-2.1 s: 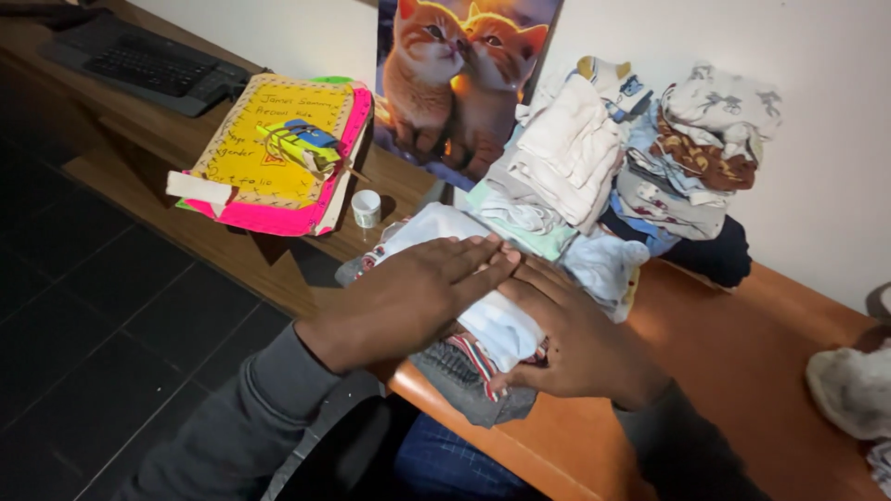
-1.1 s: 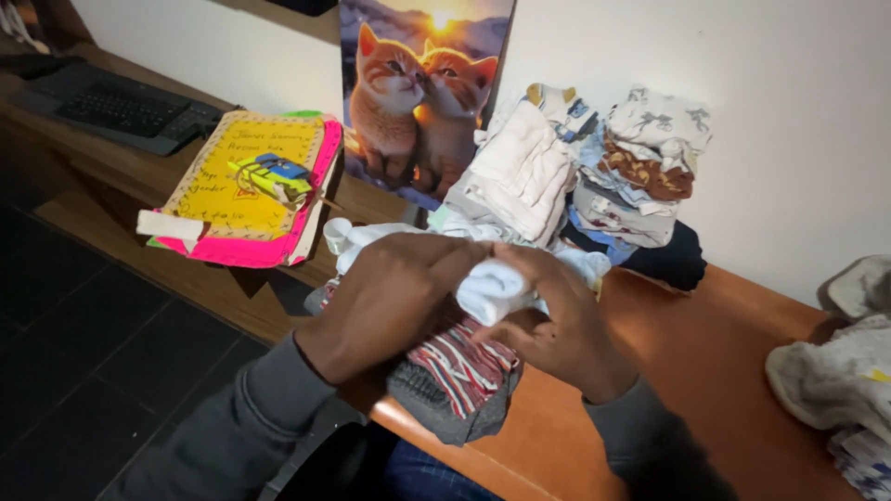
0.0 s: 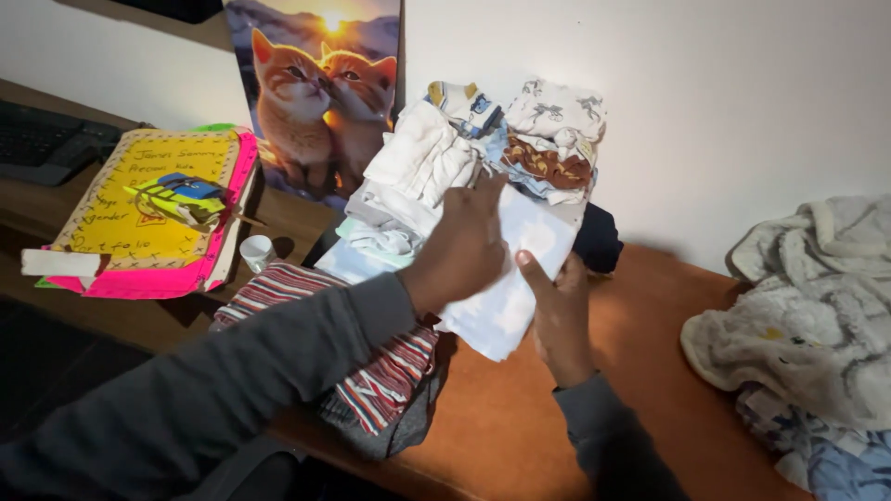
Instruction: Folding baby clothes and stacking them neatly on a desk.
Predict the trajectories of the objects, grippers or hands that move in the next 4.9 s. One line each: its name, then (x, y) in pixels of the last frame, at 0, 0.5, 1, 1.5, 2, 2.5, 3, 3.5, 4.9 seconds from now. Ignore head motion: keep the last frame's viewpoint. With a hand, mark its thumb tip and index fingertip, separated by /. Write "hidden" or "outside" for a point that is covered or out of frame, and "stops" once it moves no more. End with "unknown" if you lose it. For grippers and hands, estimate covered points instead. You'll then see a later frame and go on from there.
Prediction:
folded pale blue cloud-print garment: (512, 276) (513, 271) (490, 277) (483, 294) (481, 267) stops
red striped baby pants: (341, 341) (341, 341) (341, 341) (341, 341) (341, 341) (329, 358) (320, 349) (320, 328) (507, 251)
left hand: (498, 237)/(498, 178) (505, 278)/(500, 226) (496, 294)/(494, 246) (498, 293)/(497, 258) (424, 321)/(445, 309) (344, 331)/(359, 304) (345, 335)/(354, 300) (351, 304)/(363, 281) (484, 281)/(492, 249)
right hand: (524, 254)/(529, 239) (513, 259)/(510, 238) (508, 265)/(501, 241) (508, 265)/(498, 242) (459, 280)/(456, 269) (384, 343)/(384, 319) (388, 328)/(388, 292) (404, 292)/(395, 280) (513, 206)/(522, 192)

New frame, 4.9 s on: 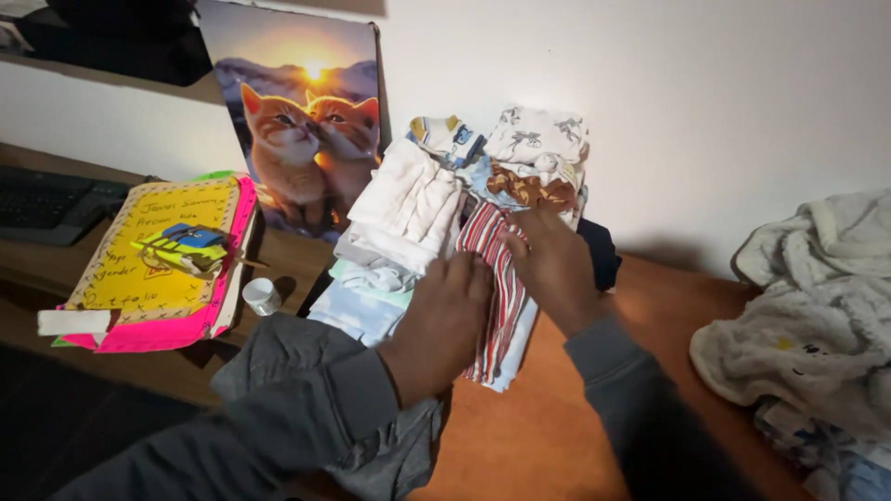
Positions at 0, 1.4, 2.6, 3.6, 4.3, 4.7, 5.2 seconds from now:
left hand: (479, 313)/(485, 280) (428, 375)/(442, 339) (308, 405)/(346, 319) (343, 481)/(388, 404) (421, 420)/(401, 339) (532, 409)/(518, 323) (826, 474)/(812, 433)
right hand: (503, 235)/(512, 220) (458, 304)/(464, 299) (418, 389)/(410, 317) (424, 476)/(403, 400) (421, 423)/(411, 344) (510, 379)/(518, 320) (764, 434)/(783, 407)

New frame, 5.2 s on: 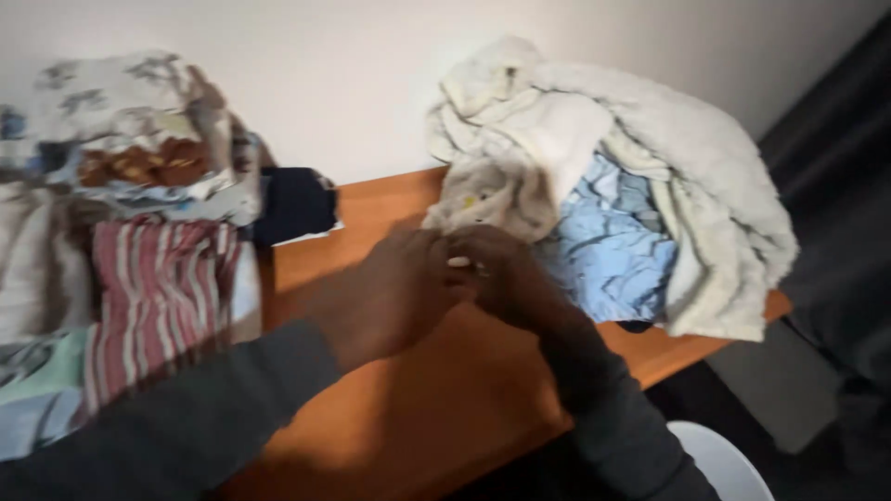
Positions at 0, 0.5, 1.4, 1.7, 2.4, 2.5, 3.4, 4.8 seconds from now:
light blue baby onesie: (613, 257) (609, 257) (549, 244) (396, 211) (329, 264) (321, 257) (356, 268) (384, 269)
left hand: (472, 291)/(462, 267) (589, 277)/(586, 247) (539, 177)/(534, 178) (347, 143)/(353, 149) (256, 205)/(271, 189) (242, 196)/(258, 182) (301, 201)/(289, 211) (387, 261)/(360, 224)
right hand: (449, 284)/(451, 257) (580, 276)/(580, 246) (550, 240)/(569, 193) (423, 255)/(432, 234) (320, 262)/(301, 221) (336, 268)/(311, 225) (346, 228)/(340, 201) (367, 208)/(376, 194)

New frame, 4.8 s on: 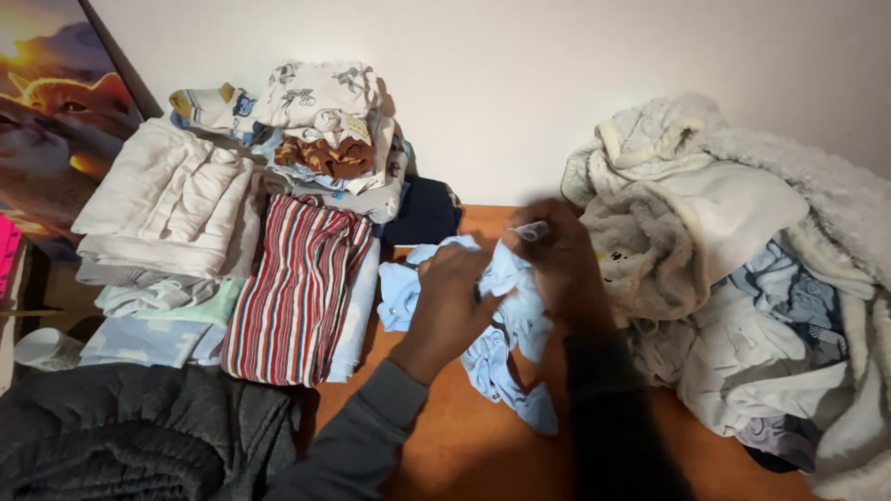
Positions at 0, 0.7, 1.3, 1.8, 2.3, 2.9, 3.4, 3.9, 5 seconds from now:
light blue baby onesie: (498, 299) (510, 263) (473, 245) (457, 256) (456, 263) (464, 286) (468, 290) (458, 294) (479, 295)
left hand: (515, 298)/(498, 254) (491, 305)/(466, 277) (467, 262)/(468, 243) (435, 231)/(438, 219) (425, 251)/(423, 218) (443, 251)/(434, 243) (449, 260)/(442, 255) (428, 257)/(433, 250) (443, 265)/(420, 252)
right hand: (509, 239)/(522, 227) (532, 229)/(537, 192) (488, 250)/(484, 225) (462, 261)/(464, 219) (479, 258)/(478, 225) (468, 253)/(466, 245) (466, 270)/(473, 255) (472, 263)/(466, 237) (498, 269)/(494, 231)

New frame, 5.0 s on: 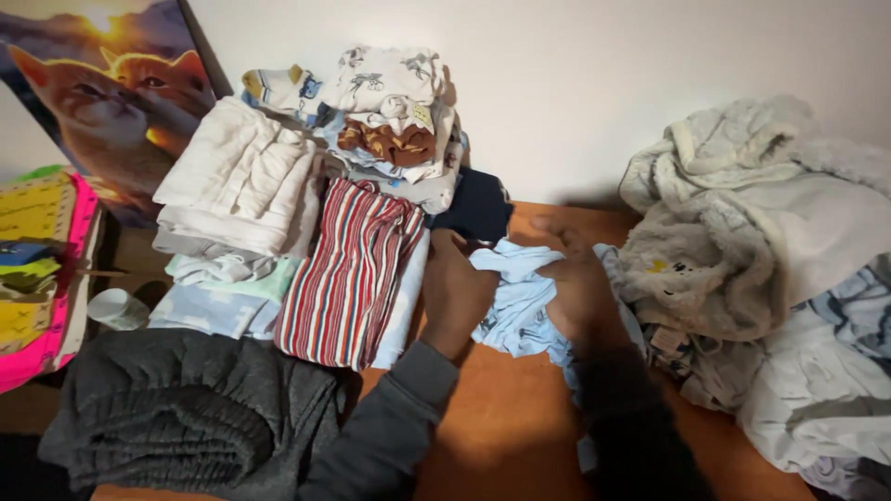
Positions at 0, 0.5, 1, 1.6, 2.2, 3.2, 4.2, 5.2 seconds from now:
light blue baby onesie: (519, 292) (516, 297) (501, 277) (526, 276) (509, 264) (533, 250) (541, 257) (547, 257)
left hand: (485, 259)/(462, 244) (499, 261)/(521, 249) (489, 261)/(493, 219) (475, 259)/(476, 248) (505, 261)/(511, 214) (492, 250)/(484, 242) (537, 288)/(546, 263) (533, 280)/(534, 261)
right hand: (541, 267)/(540, 227) (545, 245)/(531, 226) (511, 266)/(519, 229) (578, 227)/(601, 206) (504, 275)/(498, 277) (526, 249)/(521, 233) (538, 265)/(520, 255) (557, 241)/(523, 228)

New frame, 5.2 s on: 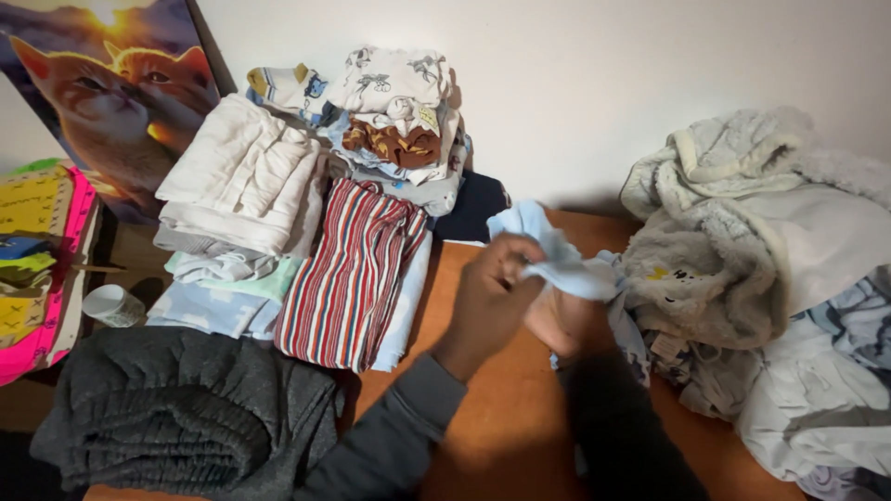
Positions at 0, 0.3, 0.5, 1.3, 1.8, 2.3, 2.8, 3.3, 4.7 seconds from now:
light blue baby onesie: (554, 257) (518, 258) (502, 268) (526, 279) (503, 281) (512, 292) (494, 269) (527, 251) (511, 271)
left hand: (540, 281)/(541, 262) (482, 236)/(470, 223) (464, 229)/(457, 225) (522, 282)/(501, 263) (484, 239)/(485, 240) (495, 260)/(511, 259) (449, 227)/(487, 214) (474, 253)/(478, 244) (490, 246)/(484, 189)
right hand: (563, 242)/(530, 229) (511, 270)/(506, 264) (527, 280)/(517, 270) (554, 246)/(542, 239) (526, 275)/(535, 248) (553, 252)/(553, 272) (508, 272)/(496, 256) (549, 249)/(562, 197) (526, 270)/(566, 206)

